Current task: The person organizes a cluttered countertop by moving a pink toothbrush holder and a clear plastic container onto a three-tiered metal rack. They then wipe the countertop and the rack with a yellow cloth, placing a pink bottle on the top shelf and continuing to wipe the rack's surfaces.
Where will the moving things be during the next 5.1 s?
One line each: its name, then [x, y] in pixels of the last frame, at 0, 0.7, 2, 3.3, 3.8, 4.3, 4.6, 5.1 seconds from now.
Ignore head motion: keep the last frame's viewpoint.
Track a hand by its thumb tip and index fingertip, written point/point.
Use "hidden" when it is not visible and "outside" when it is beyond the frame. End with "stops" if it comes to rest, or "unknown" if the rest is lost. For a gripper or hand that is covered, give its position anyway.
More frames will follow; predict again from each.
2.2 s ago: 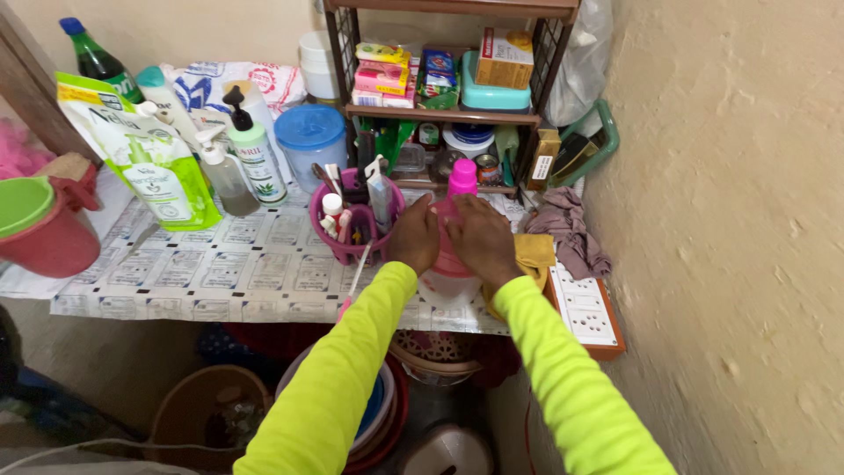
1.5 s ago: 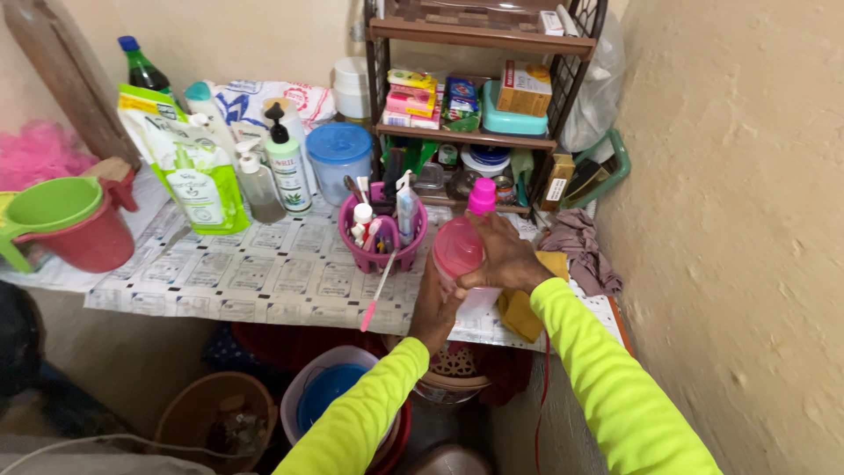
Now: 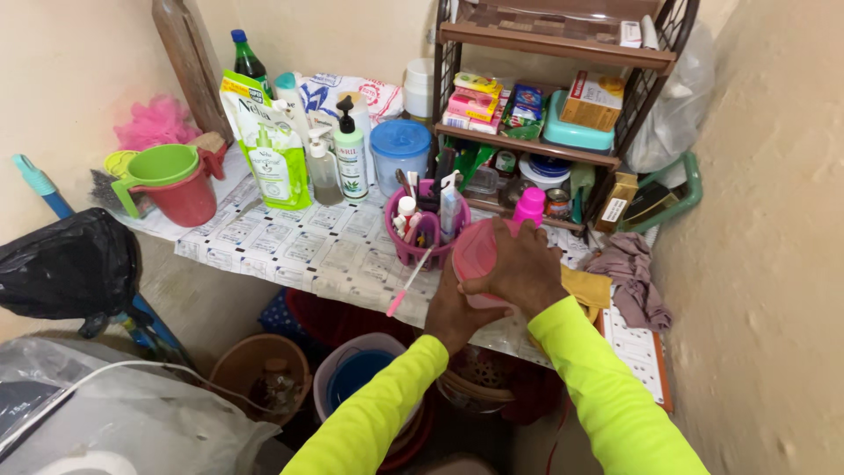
pink toothbrush holder with brushes: [426, 227] [426, 227] [396, 127] [510, 1] outside stops
clear plastic container: [480, 274] [489, 293] [479, 283] stops
round pink lid: [480, 253] [495, 266] [501, 272] stops
left hand: [510, 313]/[462, 241] [364, 253]/[373, 248] [343, 102]/[356, 110] outside outside outside outside [489, 10]/outside
right hand: [465, 295]/[499, 222] [466, 245]/[468, 210] [437, 144]/[435, 87] [512, 28]/[540, 20] [517, 42]/[539, 9] [517, 44]/[539, 0] stops

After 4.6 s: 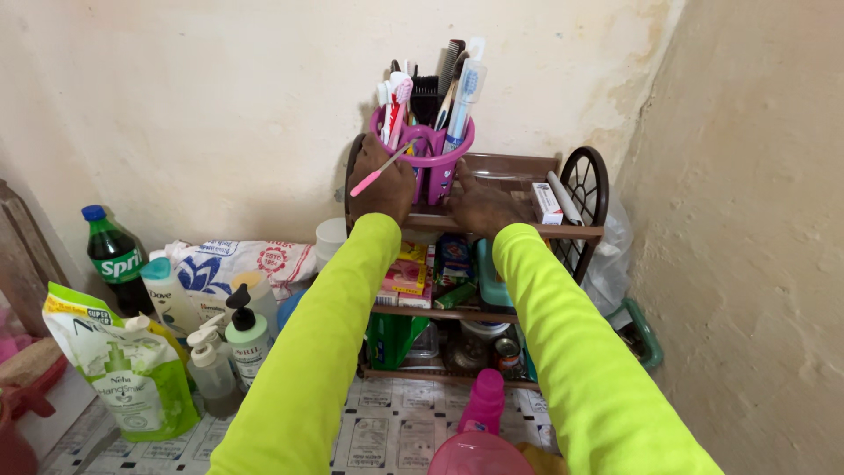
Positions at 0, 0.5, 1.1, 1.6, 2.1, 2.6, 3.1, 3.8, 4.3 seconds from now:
pink toothbrush holder with brushes: [422, 154] [420, 153] [417, 149] [417, 150] [416, 152] [408, 169] stops
round pink lid: [479, 457] [479, 457] [479, 457] [479, 457] [479, 457] [479, 457] [479, 457] [476, 466] [412, 421]
left hand: [400, 157]/[377, 143] [414, 170]/[370, 132] [406, 164]/[368, 124] [405, 163]/[361, 127] [404, 171]/[362, 130] [408, 209]/[390, 191] [409, 282]/[382, 217] [442, 451]/[444, 422] [376, 407]/[386, 387]
right hand: [447, 202]/[466, 157] [451, 207]/[460, 157] [444, 204]/[449, 151] [473, 194]/[478, 193] [463, 212]/[496, 166] [432, 224]/[466, 168] [436, 273]/[453, 210] outside/[500, 442] outside/[442, 395]

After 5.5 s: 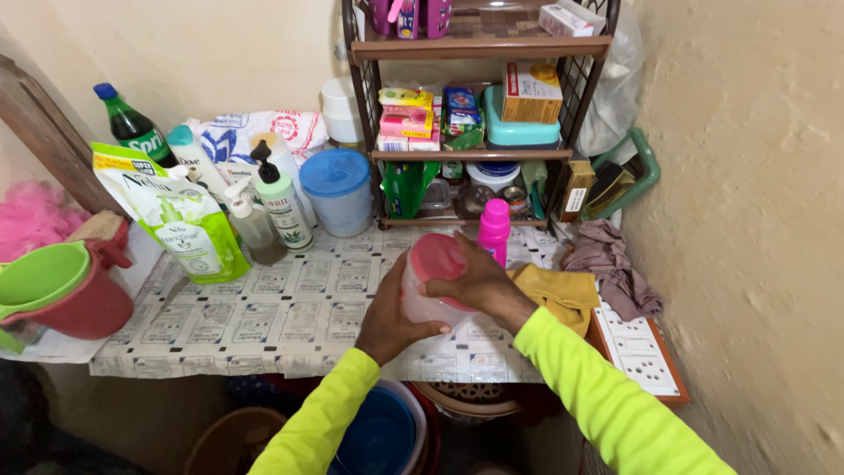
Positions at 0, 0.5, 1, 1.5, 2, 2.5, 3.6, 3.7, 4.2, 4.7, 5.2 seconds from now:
clear plastic container: [429, 293] [458, 305] [457, 296] [463, 293] [453, 287] [429, 299] [425, 279] [419, 279] [417, 284] [429, 300] [422, 303]
round pink lid: [442, 268] [487, 290] [485, 286] [491, 284] [486, 274] [461, 271] [484, 262] [492, 299] [474, 312] [413, 302] [413, 302]
left hand: [450, 333]/[408, 250] [467, 355]/[450, 257] [463, 348]/[457, 253] [462, 345]/[461, 250] [449, 333]/[451, 241] [425, 328]/[426, 251] [425, 330]/[394, 250] [422, 328]/[390, 253] [422, 335]/[384, 259] [429, 352]/[389, 264] [429, 353]/[386, 266]
right hand: [421, 290]/[456, 229] [468, 325]/[489, 246] [474, 333]/[492, 241] [471, 271]/[489, 260] [454, 300]/[472, 242] [495, 307]/[400, 271] [495, 318]/[488, 219] [502, 352]/[496, 256] [483, 314]/[493, 272] [448, 288]/[440, 281] [435, 285]/[433, 285]

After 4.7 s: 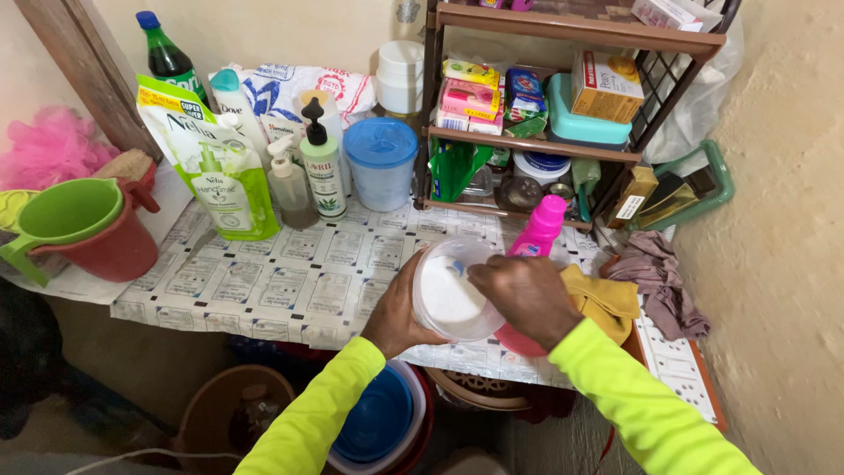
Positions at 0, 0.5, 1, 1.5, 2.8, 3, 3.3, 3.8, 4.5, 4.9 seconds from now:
clear plastic container: [458, 290] [451, 293] [449, 289] [443, 275] [449, 285] [450, 284] [451, 283] [464, 287] [456, 285] [484, 294]
small blue scoop: [458, 268] [449, 263] [441, 259] [432, 254] [429, 285] [432, 283] [434, 278] [460, 282] [453, 277] [463, 275]
left hand: [453, 344]/[422, 248] [453, 346]/[421, 250] [454, 342]/[417, 248] [452, 333]/[413, 243] [454, 338]/[409, 250] [454, 338]/[410, 249] [455, 338]/[412, 248] [464, 344]/[428, 251] [433, 256]/[433, 245] [461, 268]/[466, 241]
right hand: [484, 283]/[476, 274] [466, 277]/[463, 276] [461, 272]/[460, 268] [446, 263]/[452, 260] [438, 298]/[452, 288] [441, 291]/[449, 282] [466, 277]/[467, 271] [496, 291]/[487, 283] [472, 282]/[473, 286] [466, 277]/[469, 277]

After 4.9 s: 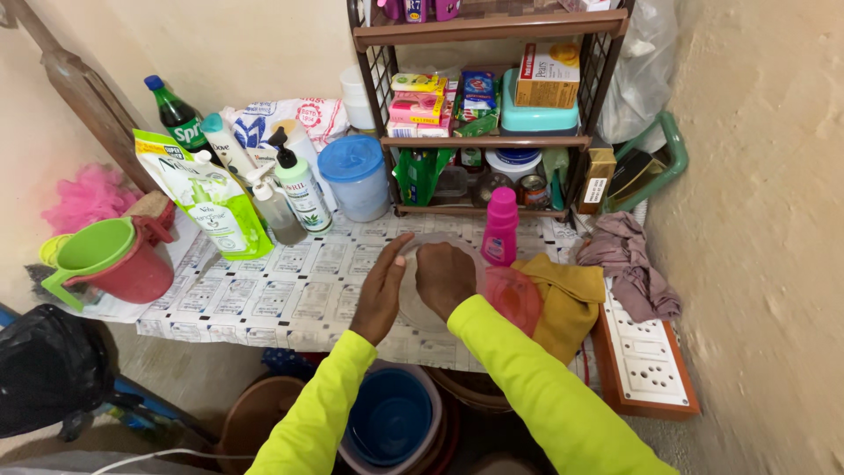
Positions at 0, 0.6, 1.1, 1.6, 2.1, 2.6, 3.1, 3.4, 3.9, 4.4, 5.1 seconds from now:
clear plastic container: [430, 282] [449, 287] [456, 293] [460, 290] [461, 291] [461, 290] [457, 294] [458, 295] [459, 295] [461, 293] [452, 284]
small blue scoop: [417, 268] [430, 264] [441, 261] hidden hidden hidden hidden [460, 263] hidden hidden [432, 280]
left hand: [402, 259]/[412, 235] [423, 258]/[433, 235] [436, 259]/[447, 237] [443, 257]/[455, 236] [440, 258]/[454, 237] [439, 257]/[453, 235] [441, 257]/[456, 237] [445, 259]/[459, 240] [449, 260]/[463, 241] [444, 253]/[462, 238] [433, 245]/[448, 232]
right hand: [425, 270]/[428, 271] [440, 270]/[441, 274] [462, 274]/[461, 272] [464, 293]/[469, 299] [455, 286]/[448, 284] [442, 264]/[446, 266] [458, 282]/[457, 279] [471, 286]/[473, 286] [465, 283]/[466, 282] [457, 268]/[457, 268] [448, 279]/[446, 280]

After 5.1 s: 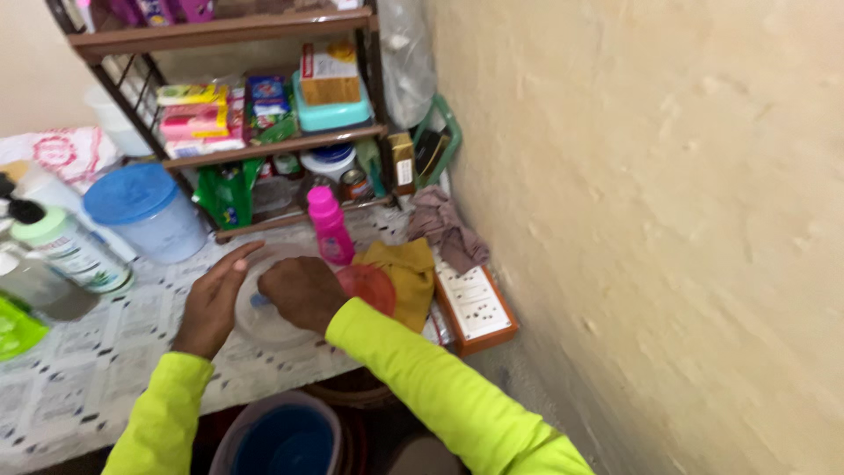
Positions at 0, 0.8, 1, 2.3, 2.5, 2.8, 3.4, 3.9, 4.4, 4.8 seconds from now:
clear plastic container: [278, 297] [273, 299] [271, 298] [281, 304] [279, 307] [280, 304] [279, 303] [280, 293] [268, 290] [251, 293]
round pink lid: [367, 290] [367, 290] [367, 290] [367, 290] [367, 290] [367, 290] [367, 290] [367, 290] [367, 290] [334, 316]
small blue scoop: [260, 300] [270, 286] [270, 292] [273, 333] [271, 293] [280, 313] [268, 285] [288, 281] [248, 311] [247, 305]
left hand: [244, 263]/[261, 246] [240, 264]/[257, 248] [240, 265]/[254, 247] [253, 267]/[269, 250] [255, 270]/[270, 252] [252, 269]/[268, 251] [248, 267]/[265, 249] [239, 263]/[254, 247] [219, 265]/[235, 247] [189, 272]/[209, 260]
right hand: [277, 293]/[276, 295] [284, 279]/[286, 278] [295, 298]/[298, 297] [285, 318]/[286, 318] [285, 291]/[288, 292] [294, 307]/[295, 306] [290, 287]/[286, 286] [329, 288]/[316, 277] [294, 260]/[277, 248] [371, 347]/[335, 308]

